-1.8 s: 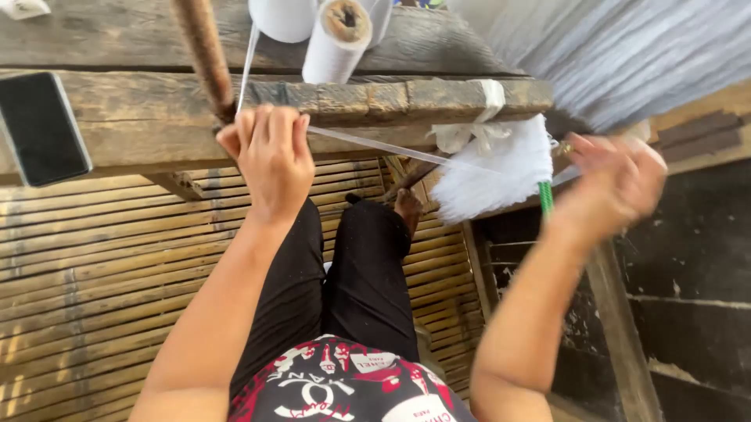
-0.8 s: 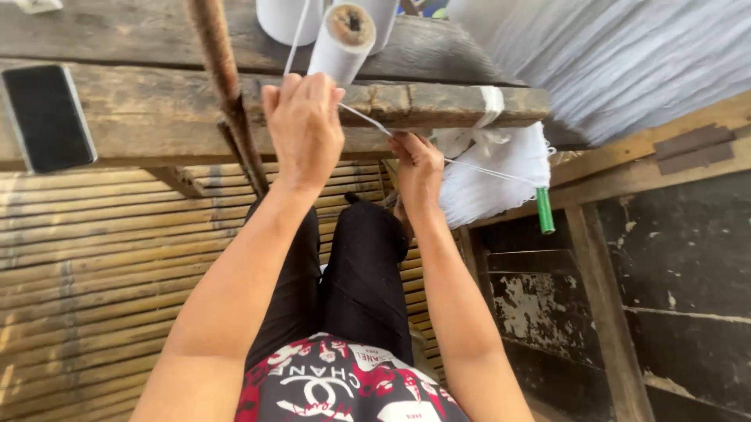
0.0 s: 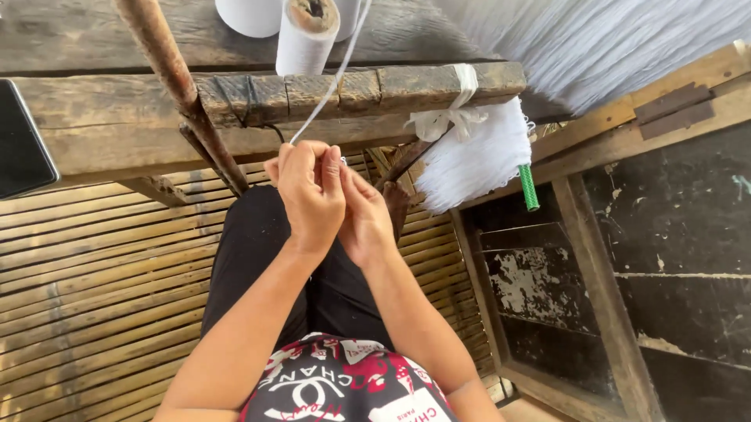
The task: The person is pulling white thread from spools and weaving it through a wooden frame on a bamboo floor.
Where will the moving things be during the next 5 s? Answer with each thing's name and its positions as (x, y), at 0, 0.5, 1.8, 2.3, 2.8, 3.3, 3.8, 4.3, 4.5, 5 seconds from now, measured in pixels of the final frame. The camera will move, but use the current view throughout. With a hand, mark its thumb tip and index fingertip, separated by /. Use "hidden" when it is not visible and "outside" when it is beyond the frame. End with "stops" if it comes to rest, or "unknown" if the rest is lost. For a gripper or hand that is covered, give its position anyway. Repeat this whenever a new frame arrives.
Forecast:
white thread strand: (341, 162) (351, 145) (349, 170) (315, 88) (288, 138) (366, 194) (347, 107) (339, 107) (352, 183) (343, 108)
left hand: (336, 147)/(332, 163) (271, 117)/(267, 134) (287, 151)/(281, 167) (301, 89)/(289, 105) (336, 166)/(330, 179) (351, 180)/(342, 191) (319, 79)/(305, 96) (329, 102)/(317, 120) (339, 173)/(331, 182) (316, 79)/(303, 98)
right hand: (344, 175)/(332, 161) (619, 158)/(619, 163) (537, 199)/(531, 200) (345, 154)/(340, 151) (410, 205)/(404, 203) (399, 201)/(398, 199) (386, 120)/(374, 121) (334, 143)/(324, 134) (373, 181)/(373, 178) (400, 111)/(367, 117)

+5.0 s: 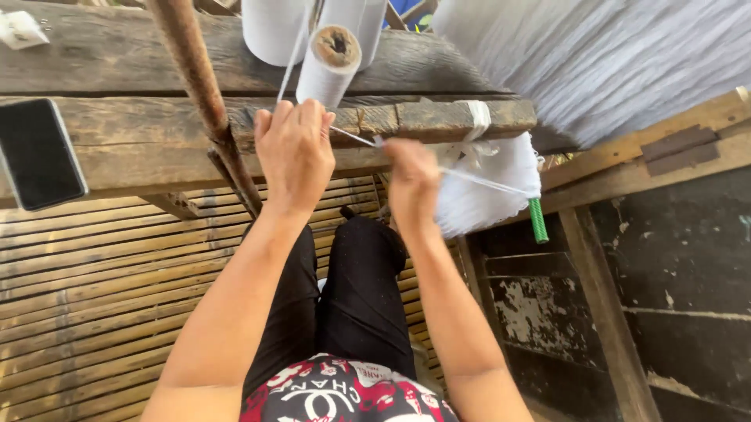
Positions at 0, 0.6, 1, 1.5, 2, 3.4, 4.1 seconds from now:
white thread strand: (356, 137) (359, 184) (338, 150) (369, 151) (356, 206) (360, 174) (361, 140)
left hand: (331, 110)/(318, 126) (281, 157)/(281, 174) (335, 138)/(323, 151) (313, 126)/(303, 140) (345, 192)/(337, 203) (349, 182)/(342, 193) (340, 110)/(326, 123)
right hand: (409, 142)/(378, 146) (593, 210)/(582, 229) (356, 180)/(355, 180) (581, 149)/(581, 151) (370, 206)/(367, 203) (355, 189)/(349, 182) (389, 153)/(378, 161)

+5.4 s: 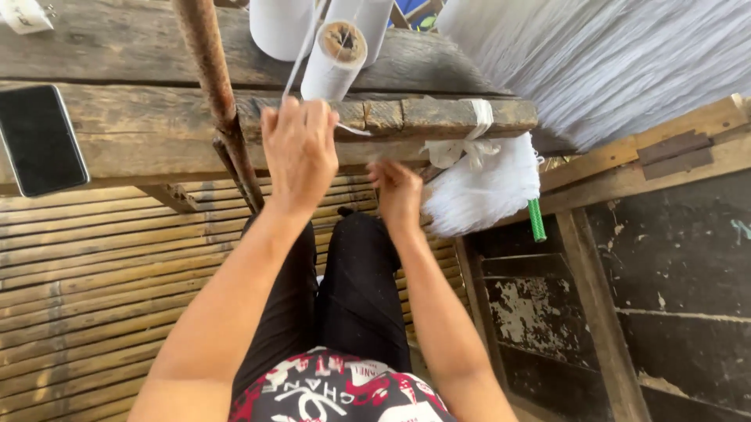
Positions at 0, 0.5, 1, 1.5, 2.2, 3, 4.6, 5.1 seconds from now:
white thread strand: (350, 129) (368, 164) (360, 174) (370, 133) (383, 167) (332, 158) (369, 196) (357, 129)
left hand: (334, 111)/(324, 124) (308, 136)/(297, 144) (355, 185)/(343, 197) (327, 99)/(313, 113) (327, 138)/(319, 151) (271, 74)/(283, 102) (148, 183)/(146, 180) (328, 94)/(316, 115)
right hand: (383, 165)/(372, 166) (627, 185)/(618, 200) (354, 185)/(350, 183) (475, 140)/(450, 147) (584, 191)/(590, 195) (398, 222)/(396, 223) (582, 207)/(600, 209) (391, 149)/(382, 153)

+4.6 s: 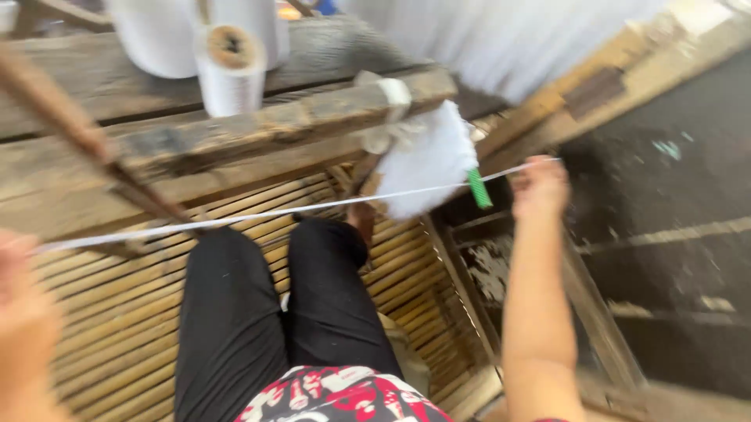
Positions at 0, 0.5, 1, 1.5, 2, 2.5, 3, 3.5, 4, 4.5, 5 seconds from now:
white thread strand: (305, 209) (268, 144) (263, 143) (325, 215) (278, 144) (261, 150) (310, 204) (277, 136) (298, 167) (295, 150) (265, 133)
left hand: (43, 258)/(38, 255) (222, 115)/(217, 139) (249, 146)/(245, 159) (249, 211)/(248, 223) (234, 117)/(228, 138) (253, 152)/(248, 173) (230, 201)/(233, 216) (233, 115)/(225, 136) (284, 180)/(280, 196) (225, 126)/(220, 149) (233, 113)/(225, 131)
right hand: (524, 166)/(540, 165) (313, 155)/(304, 162) (266, 189)/(254, 183) (450, 213)/(452, 214) (322, 152)/(311, 157) (268, 181)/(256, 170) (480, 201)/(476, 203) (322, 142)/(311, 144) (295, 183)/(290, 175) (514, 93)/(465, 111) (305, 174)/(299, 175)

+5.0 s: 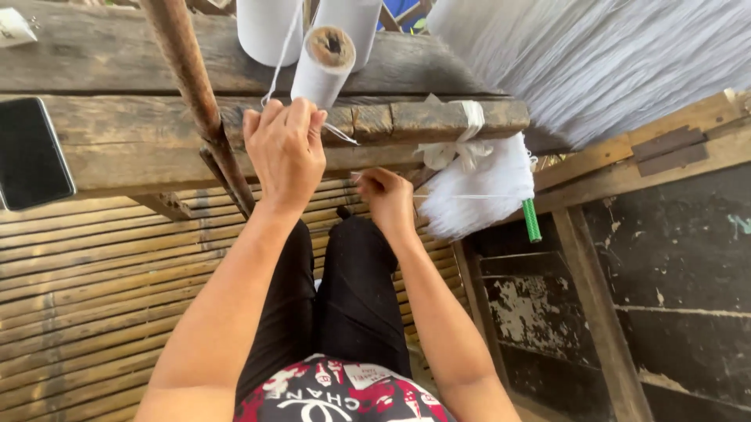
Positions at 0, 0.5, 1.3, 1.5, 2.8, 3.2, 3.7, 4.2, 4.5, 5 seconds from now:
white thread strand: (339, 132) (355, 206) (337, 144) (357, 194) (372, 161) (354, 147) (375, 154) (344, 190) (368, 166) (358, 140)
left hand: (322, 110)/(309, 125) (292, 187)/(288, 199) (331, 129)/(321, 141) (352, 196)/(344, 207) (304, 133)/(295, 144) (343, 162)/(333, 174) (316, 125)/(307, 135) (340, 172)/(332, 179) (329, 136)/(323, 144) (312, 98)/(303, 114)
right hand: (363, 177)/(357, 177) (507, 230)/(512, 237) (333, 178)/(324, 169) (359, 201)/(355, 200) (621, 153)/(615, 169) (336, 173)/(326, 172) (525, 175)/(518, 173) (348, 198)/(356, 166) (447, 146)/(453, 105) (391, 163)/(386, 165)

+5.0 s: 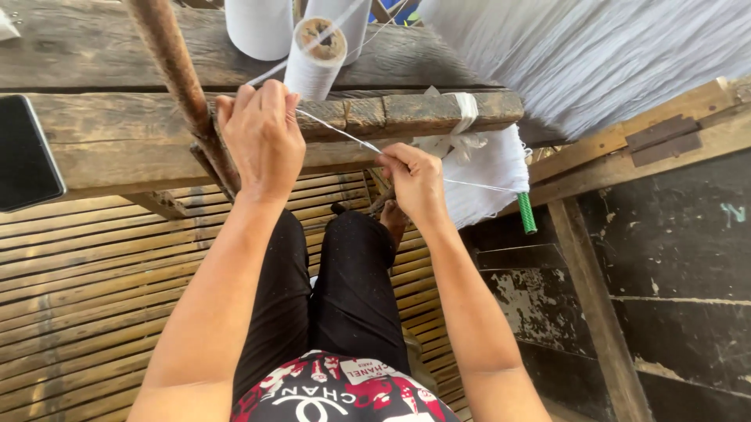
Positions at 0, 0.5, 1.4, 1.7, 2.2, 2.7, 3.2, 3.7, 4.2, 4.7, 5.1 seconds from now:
white thread strand: (344, 134) (341, 149) (342, 133) (334, 121) (379, 195) (367, 135) (337, 128) (370, 203) (364, 133) (349, 177) (359, 176)
left hand: (294, 91)/(285, 108) (336, 139)/(328, 153) (313, 108)/(304, 122) (317, 99)/(307, 116) (368, 194)/(359, 211) (319, 106)/(311, 120) (319, 104)/(308, 120) (359, 194)/(351, 208) (313, 100)/(305, 117) (340, 182)/(337, 196) (282, 150)/(275, 165)
right hand: (380, 157)/(374, 159) (339, 169)/(329, 158) (373, 148)/(362, 151) (372, 164)/(360, 163) (371, 197)/(372, 198) (510, 123)/(463, 127) (351, 166)/(349, 168) (382, 200)/(382, 198) (425, 126)/(408, 133) (343, 185)/(340, 178) (606, 198)/(615, 210)

